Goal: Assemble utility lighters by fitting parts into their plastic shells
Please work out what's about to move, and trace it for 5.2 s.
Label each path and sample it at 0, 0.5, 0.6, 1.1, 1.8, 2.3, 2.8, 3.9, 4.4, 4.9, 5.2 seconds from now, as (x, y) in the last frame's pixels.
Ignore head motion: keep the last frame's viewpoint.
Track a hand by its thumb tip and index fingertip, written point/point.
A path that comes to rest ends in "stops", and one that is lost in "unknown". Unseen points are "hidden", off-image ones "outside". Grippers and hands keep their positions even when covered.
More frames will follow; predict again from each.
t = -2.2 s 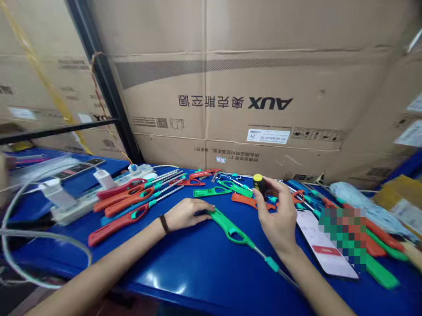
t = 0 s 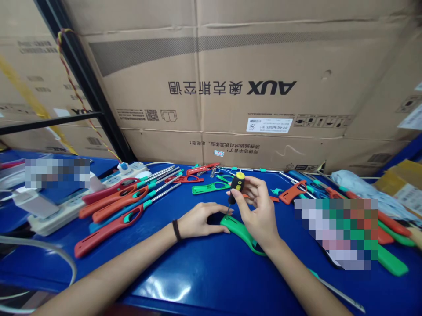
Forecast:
green utility lighter: (244, 235) (243, 235) (243, 235) (251, 247) (253, 247) (254, 248) (252, 248) stops
black and yellow screwdriver: (235, 190) (234, 191) (234, 191) (234, 199) (239, 200) (246, 202) (240, 202) hidden (238, 202) stops
left hand: (230, 234)/(233, 215) (230, 234)/(233, 216) (230, 235)/(233, 216) (233, 244)/(236, 226) (233, 245)/(238, 225) (233, 245)/(238, 225) stops
right hand: (233, 191)/(240, 180) (231, 194)/(239, 181) (232, 193)/(240, 181) (243, 185)/(225, 187) (251, 182)/(233, 189) (241, 193)/(245, 189) (254, 185)/(231, 195) unknown

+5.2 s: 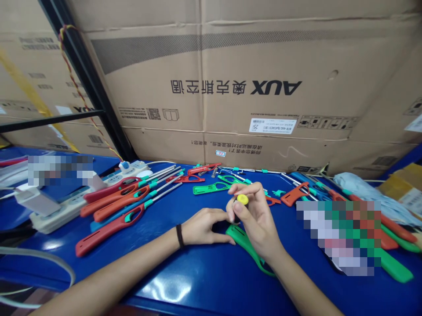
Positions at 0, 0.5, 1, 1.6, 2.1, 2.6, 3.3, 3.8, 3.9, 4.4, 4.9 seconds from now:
green utility lighter: (251, 248) (251, 249) (250, 248) (252, 249) (234, 238) (253, 247) (233, 235) (151, 196) (138, 191) (142, 190) (135, 187)
black and yellow screwdriver: (239, 207) (235, 206) (235, 204) (237, 206) (241, 214) (221, 201) (306, 180) (291, 195) (288, 197) (270, 211) (271, 211)
left hand: (235, 246)/(236, 227) (235, 245)/(234, 227) (233, 243)/(234, 226) (234, 246)/(236, 227) (234, 239)/(229, 228) (233, 242)/(235, 224) (228, 248)/(228, 221) (166, 201)/(162, 190) (148, 195)/(142, 186) (158, 195)/(159, 179) (224, 200)/(226, 188)
right hand: (236, 201)/(238, 199) (231, 202)/(237, 199) (227, 206)/(236, 199) (231, 199)/(236, 197) (207, 222)/(230, 200) (223, 192)/(229, 192) (286, 169)/(313, 172) (274, 189)/(285, 190) (270, 191)/(280, 191) (253, 212)/(253, 207) (253, 209)/(253, 203)

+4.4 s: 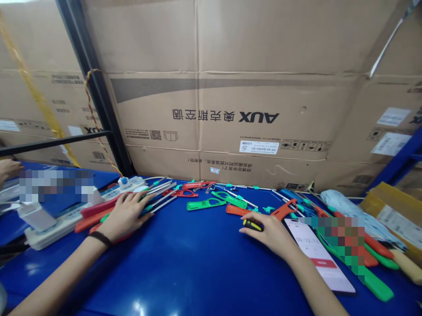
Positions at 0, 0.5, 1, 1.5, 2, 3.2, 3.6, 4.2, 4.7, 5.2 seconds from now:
black and yellow screwdriver: (254, 226) (255, 226) (261, 258) stops
orange lighter shell half: (241, 212) (241, 212) (231, 228) (228, 231) (229, 241) (229, 241) (225, 240) (225, 240) (222, 253) (223, 259)
orange lighter shell half: (284, 211) (284, 211) (284, 209) (256, 211) (255, 214) (256, 195) (226, 222) (228, 220) (228, 222) (233, 219)
left hand: (153, 210)/(156, 195) (217, 216)/(219, 204) (223, 234)/(227, 227) (223, 241)/(226, 230) (226, 254)/(228, 236) (226, 238)/(227, 228) (219, 219)/(218, 225) (211, 209)/(215, 220) (220, 235)/(214, 238) (217, 221)/(221, 229)
right hand: (243, 228)/(243, 223) (244, 225)/(244, 219) (269, 217)/(268, 208) (260, 220)/(254, 207) (260, 228)/(249, 214) (261, 209)/(255, 205) (240, 229)/(232, 230) (240, 232)/(235, 225) (245, 241)/(236, 221) (241, 220)/(241, 224)

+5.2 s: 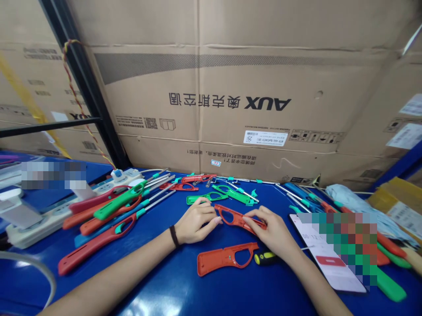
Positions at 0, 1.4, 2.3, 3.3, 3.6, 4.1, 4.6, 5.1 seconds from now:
orange lighter shell half: (240, 219) (231, 213) (248, 227) (248, 227) (248, 227) (228, 222) (223, 219) (222, 217)
metal nozzle tube with teal collar and wires: hidden hidden hidden (249, 203) (259, 208) (257, 222) (254, 230) (257, 225)
left hand: (220, 218)/(223, 226) (218, 210)/(222, 206) (234, 181)/(234, 175) (243, 205)/(249, 189) (237, 230)/(245, 197) (211, 246)/(220, 221) (208, 234)/(218, 220) (208, 224)/(213, 220)
right hand: (245, 216)/(244, 220) (254, 208)/(251, 207) (253, 212)/(250, 215) (253, 207)/(240, 203) (256, 205)/(248, 204) (262, 206)/(265, 210) (239, 232)/(243, 229) (245, 222)/(245, 224)

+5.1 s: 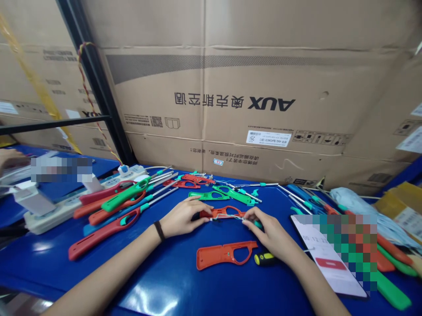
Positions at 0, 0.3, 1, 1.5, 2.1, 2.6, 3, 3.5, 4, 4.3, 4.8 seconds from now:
orange lighter shell half: (221, 213) (223, 218) (220, 217) (221, 218) (221, 218) (221, 221) (220, 222) stops
left hand: (209, 220)/(214, 217) (205, 223)/(214, 218) (207, 222)/(212, 217) (213, 229)/(222, 214) (214, 226)/(222, 217) (213, 228)/(221, 220) (216, 229)/(223, 222) (219, 229)/(221, 228) (226, 232)/(227, 227) (224, 238)/(226, 225) (218, 235)/(221, 231)
right hand: (245, 220)/(245, 222) (247, 215)/(246, 217) (247, 220)/(242, 221) (246, 221)/(241, 223) (245, 222)/(241, 222) (243, 225)/(240, 224) (242, 229)/(237, 226) stops

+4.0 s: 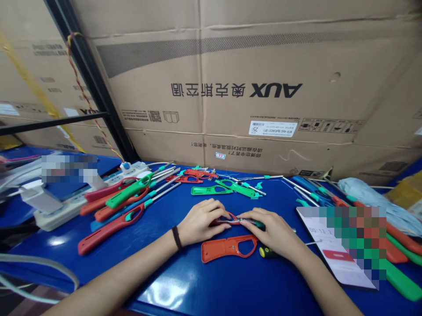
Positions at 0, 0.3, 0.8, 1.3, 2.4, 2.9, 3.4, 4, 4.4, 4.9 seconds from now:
metal nozzle tube with teal collar and wires: (257, 224) (258, 224) (258, 223) (258, 222) (257, 223) (256, 221) (257, 221) (257, 221) (257, 222) (249, 222)
left hand: (230, 225)/(231, 220) (228, 232)/(229, 219) (222, 228)/(225, 224) (222, 229)/(226, 224) (222, 229)/(232, 227) (220, 227)/(225, 227) stops
right hand: (244, 221)/(237, 220) (243, 221)/(237, 220) (244, 222)/(238, 219) (245, 219)/(238, 217) (246, 222)/(238, 218) (246, 220)/(245, 221) (247, 222)/(245, 220) (248, 220)/(240, 219) (247, 221)/(240, 219) (252, 227)/(241, 219)

